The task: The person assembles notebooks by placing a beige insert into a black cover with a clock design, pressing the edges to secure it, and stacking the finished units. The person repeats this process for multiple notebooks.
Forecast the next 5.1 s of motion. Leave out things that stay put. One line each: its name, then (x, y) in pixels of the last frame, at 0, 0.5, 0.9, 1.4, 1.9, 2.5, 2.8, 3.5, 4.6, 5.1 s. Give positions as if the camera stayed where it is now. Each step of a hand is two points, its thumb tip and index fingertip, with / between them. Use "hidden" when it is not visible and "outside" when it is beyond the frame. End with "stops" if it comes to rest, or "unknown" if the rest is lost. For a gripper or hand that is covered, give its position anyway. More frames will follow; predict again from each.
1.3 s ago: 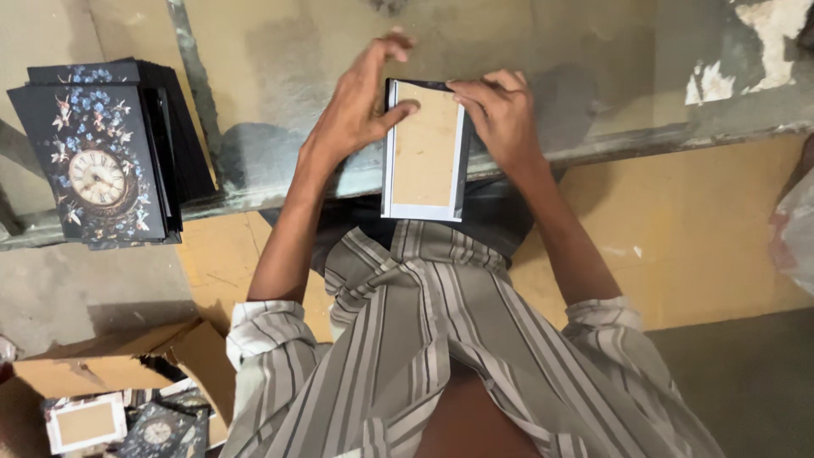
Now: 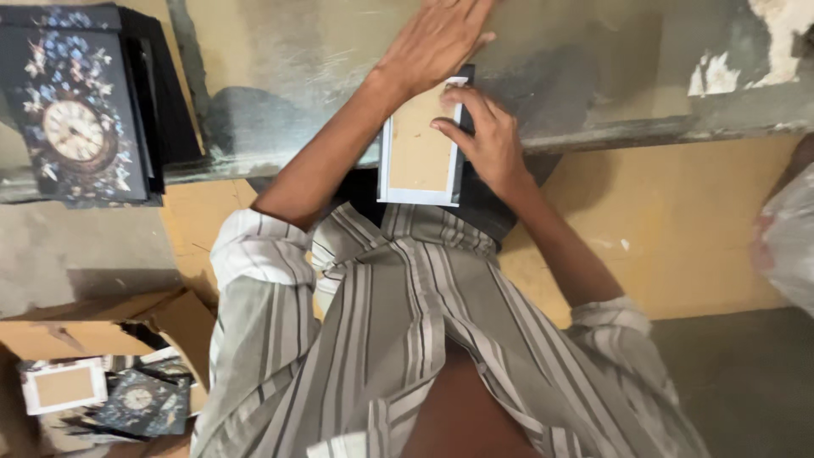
black notebook cover with beige insert: (424, 140) (420, 141) (417, 144) (432, 119) (507, 95) (468, 106) (461, 113) (445, 128) (424, 134) (414, 132)
right hand: (437, 128)/(452, 94) (426, 127)/(503, 62) (422, 133)/(499, 61) (451, 157)/(548, 101) (576, 85)/(564, 63) (552, 64)/(522, 81) (539, 64)/(519, 93) (483, 87)/(482, 74) (428, 140)/(427, 75) (422, 130)/(429, 80)

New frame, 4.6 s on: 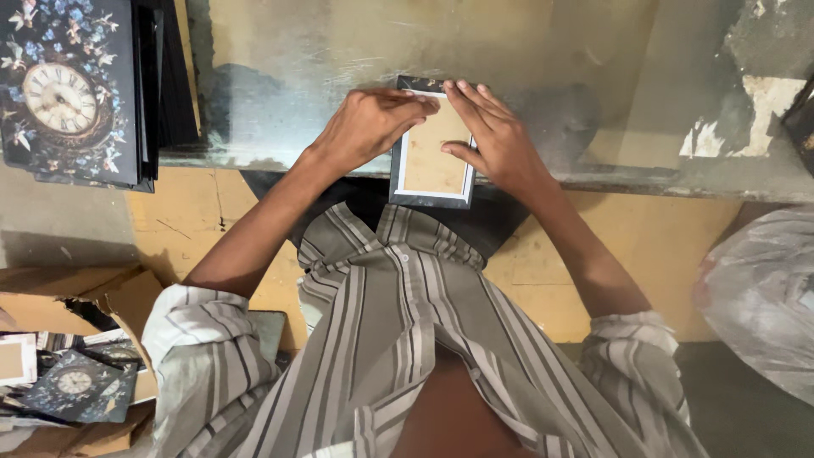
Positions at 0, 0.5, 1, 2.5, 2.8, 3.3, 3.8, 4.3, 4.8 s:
black notebook cover with beige insert: (435, 144) (426, 141) (404, 128) (82, 103) stops
left hand: (421, 121)/(429, 105) (483, 40)/(485, 11) unknown
right hand: (441, 150)/(450, 87) (435, 140)/(451, 91) (420, 135)/(505, 68) (549, 74)/(605, 35) outside outside outside outside outside

